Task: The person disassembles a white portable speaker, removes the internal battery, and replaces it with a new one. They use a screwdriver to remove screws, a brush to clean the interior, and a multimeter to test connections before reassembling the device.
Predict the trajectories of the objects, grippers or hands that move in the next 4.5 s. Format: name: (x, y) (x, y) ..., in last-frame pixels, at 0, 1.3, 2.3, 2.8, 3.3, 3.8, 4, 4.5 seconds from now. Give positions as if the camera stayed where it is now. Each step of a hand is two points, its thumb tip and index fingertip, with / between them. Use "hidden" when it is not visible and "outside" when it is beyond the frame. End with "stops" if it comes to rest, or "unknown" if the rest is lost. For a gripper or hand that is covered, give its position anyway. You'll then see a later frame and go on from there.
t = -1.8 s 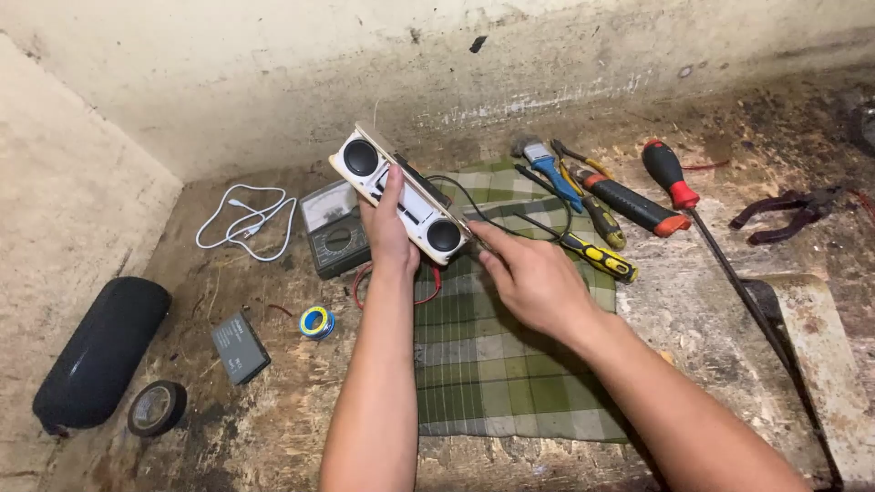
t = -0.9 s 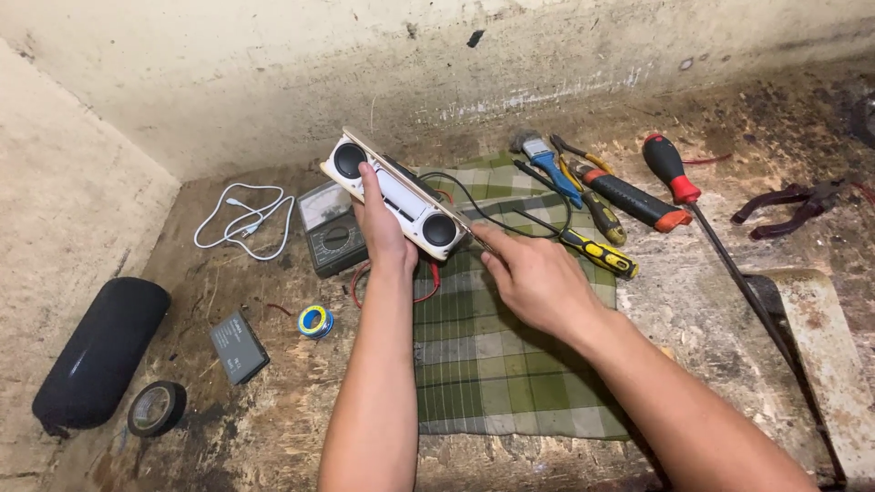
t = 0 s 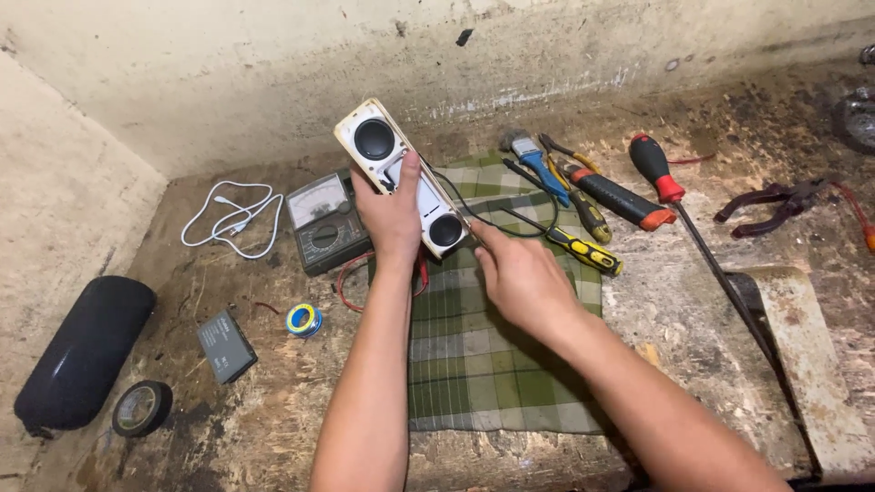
white portable speaker: (406, 179) (424, 191) (421, 205) stops
blue-handled paintbrush: (533, 161) (530, 164) (444, 220) (464, 256) (549, 162) (525, 193) stops
small amber-handled screwdriver: (470, 227) hidden hidden (558, 206) stops
left hand: (418, 152)/(368, 147) (385, 158)/(437, 158) (374, 156)/(424, 170) (365, 153)/(416, 161) (368, 166)/(437, 166) (367, 167)/(441, 163) (368, 166)/(441, 164) (372, 172)/(444, 171)
right hand: (482, 255)/(471, 233) (553, 203)/(553, 200) (466, 243)/(473, 238) (492, 283)/(488, 274) (556, 190)/(557, 162) (445, 276)/(443, 267) (442, 275)/(441, 268) (453, 258)/(453, 242)

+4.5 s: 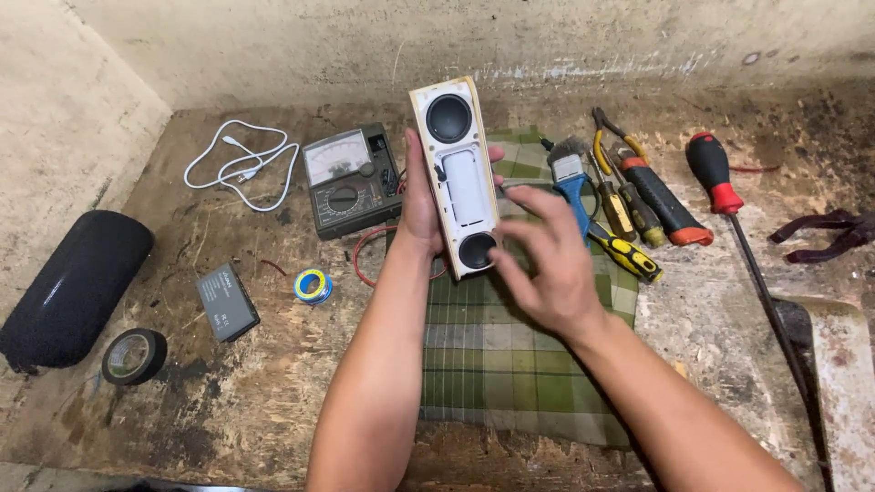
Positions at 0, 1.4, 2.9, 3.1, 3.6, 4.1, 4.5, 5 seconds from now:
white portable speaker: (458, 179) (454, 170) (478, 161) (485, 157) (492, 161) (496, 182) (505, 194) (505, 198)
black and orange utility knife: (663, 200) (663, 200) (663, 200) (663, 200) (663, 200) (663, 200) (663, 200) (648, 180)
thin metal button trim ring: hidden hidden (464, 163) (483, 160) (498, 164) (496, 178) (506, 185) (509, 187)
left hand: (408, 136)/(489, 145) (408, 124)/(482, 141) (439, 122)/(476, 123) (488, 131)/(466, 110) (462, 128)/(483, 116) (476, 131)/(510, 164) (502, 141)/(521, 173) (516, 151)/(518, 189)
right hand: (490, 247)/(494, 229) (488, 250)/(492, 189) (504, 231)/(532, 181) (522, 219)/(535, 178) (539, 217)/(526, 177) (559, 198)/(549, 178) (592, 211)/(588, 209) (645, 200)/(653, 174)

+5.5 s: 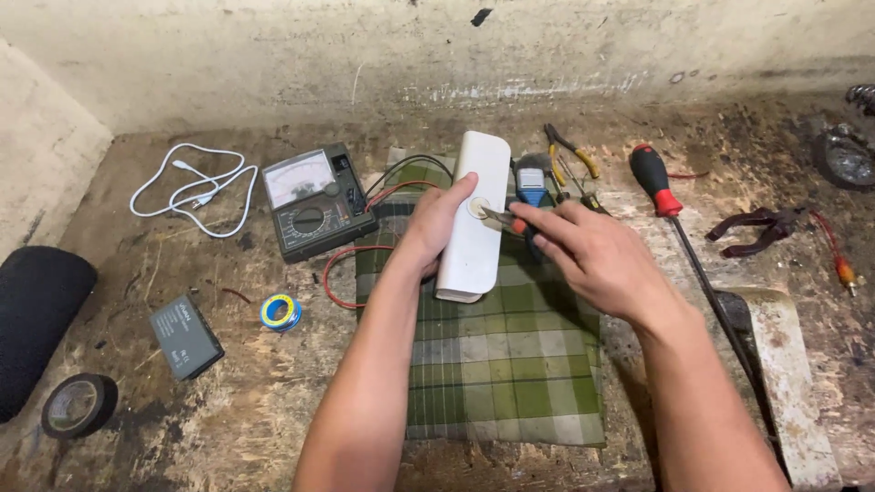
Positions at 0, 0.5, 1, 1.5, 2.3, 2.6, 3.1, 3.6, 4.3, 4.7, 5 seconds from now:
white portable speaker: (473, 216) (475, 217) (473, 216) (472, 216) (469, 216) (472, 213) (492, 213) stops
black and orange utility knife: (540, 231) (543, 237) (541, 235) (545, 235) (550, 236) (593, 229) (608, 243) stops
thin metal button trim ring: (479, 208) (479, 206) (477, 203) (490, 225) (471, 207) (475, 206) (497, 214) (503, 216) (492, 228) (493, 237) (492, 238)
left hand: (494, 176)/(483, 211) (496, 176)/(479, 209) (491, 174)/(485, 214) (485, 173)/(486, 207) (484, 189)/(482, 203) (488, 191)/(484, 206) (498, 176)/(479, 189) (502, 178)/(485, 187) stops
right hand: (541, 238)/(517, 210) (534, 250)/(515, 227) (527, 243)/(506, 216) (532, 250)/(508, 218) (540, 243)/(517, 215) (540, 212)/(537, 186) (513, 227)/(508, 224) (521, 215)/(515, 219) (507, 231)/(500, 230) (505, 243)/(500, 239) (505, 247)/(499, 240)

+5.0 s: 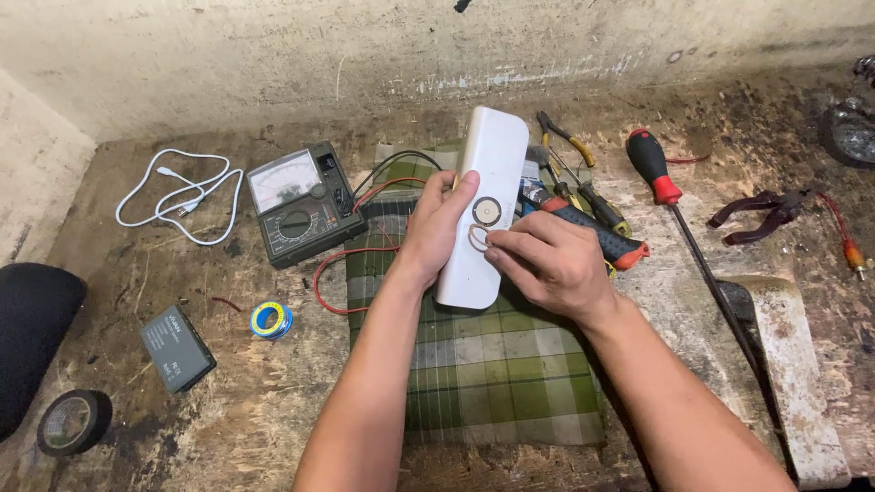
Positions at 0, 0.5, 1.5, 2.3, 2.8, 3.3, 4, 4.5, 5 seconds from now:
white portable speaker: (483, 208) (485, 208) (489, 208) (505, 207) (503, 207) (506, 208) (504, 207) (502, 208) (456, 181)
thin metal button trim ring: (480, 238) (484, 233) (491, 214) (508, 214) (506, 210) (508, 212) (506, 211) (505, 211) hidden
left hand: (480, 173)/(477, 181) (481, 174)/(477, 179) (502, 190)/(484, 180) (504, 220)/(492, 174) (500, 225)/(490, 176) (501, 226)/(496, 176) (507, 222)/(494, 172) (510, 222)/(496, 175) (429, 163)/(464, 148)
right hand: (493, 246)/(487, 240) (493, 245)/(488, 230) (500, 218)/(495, 196) (524, 202)/(525, 167) (518, 204)/(521, 166) (522, 215)/(532, 165) (521, 212)/(530, 162) (520, 214)/(532, 168) (535, 213)/(536, 158)

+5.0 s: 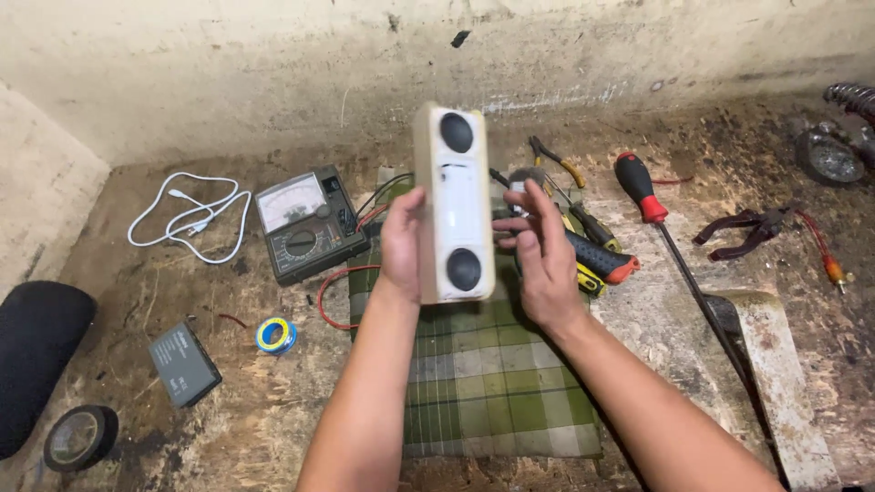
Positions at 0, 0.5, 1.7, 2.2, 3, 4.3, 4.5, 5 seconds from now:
white portable speaker: (455, 204) (427, 211) (466, 218) (469, 220) (451, 247) stops
flat gray battery: (185, 364) (185, 364) (185, 364) (185, 364) (185, 364) (193, 383) (199, 377) (196, 385)
left hand: (430, 186)/(463, 173) (401, 174)/(464, 174) (407, 172)/(468, 193) (474, 206)/(462, 196) (442, 228)/(428, 260) (120, 352)/(120, 340) (156, 334)/(156, 329) (150, 264)/(138, 260)
right hand: (528, 234)/(530, 183) (499, 235)/(487, 209) (490, 238)/(500, 193) (484, 240)/(495, 194) (471, 255)/(471, 230) (488, 237)/(476, 227) (488, 234)/(477, 226) (490, 233)/(481, 218)

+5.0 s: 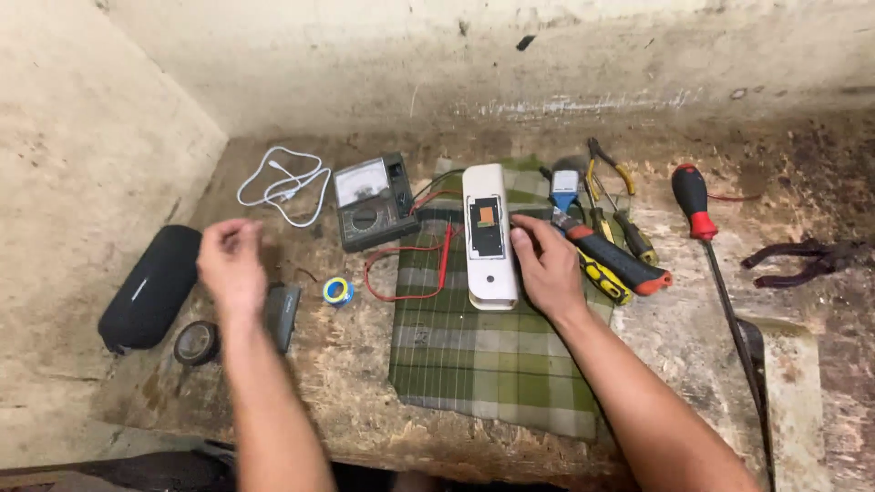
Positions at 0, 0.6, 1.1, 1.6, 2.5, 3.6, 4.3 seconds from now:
yellow and black screwdriver: (602, 277) (602, 277) (589, 270) (582, 191) (481, 163) (477, 164) (498, 143)
left hand: (253, 227)/(246, 223) (454, 177)/(453, 171) (430, 167)/(438, 161) (435, 170)/(447, 168) (438, 170)/(452, 172) (438, 169)/(451, 174) (413, 160)/(455, 161)
right hand: (518, 231)/(513, 217) (511, 236)/(504, 223) (592, 289)/(615, 277) (557, 206)/(568, 177) (471, 151)/(477, 147) (460, 153)/(465, 149) (474, 145)/(504, 100)

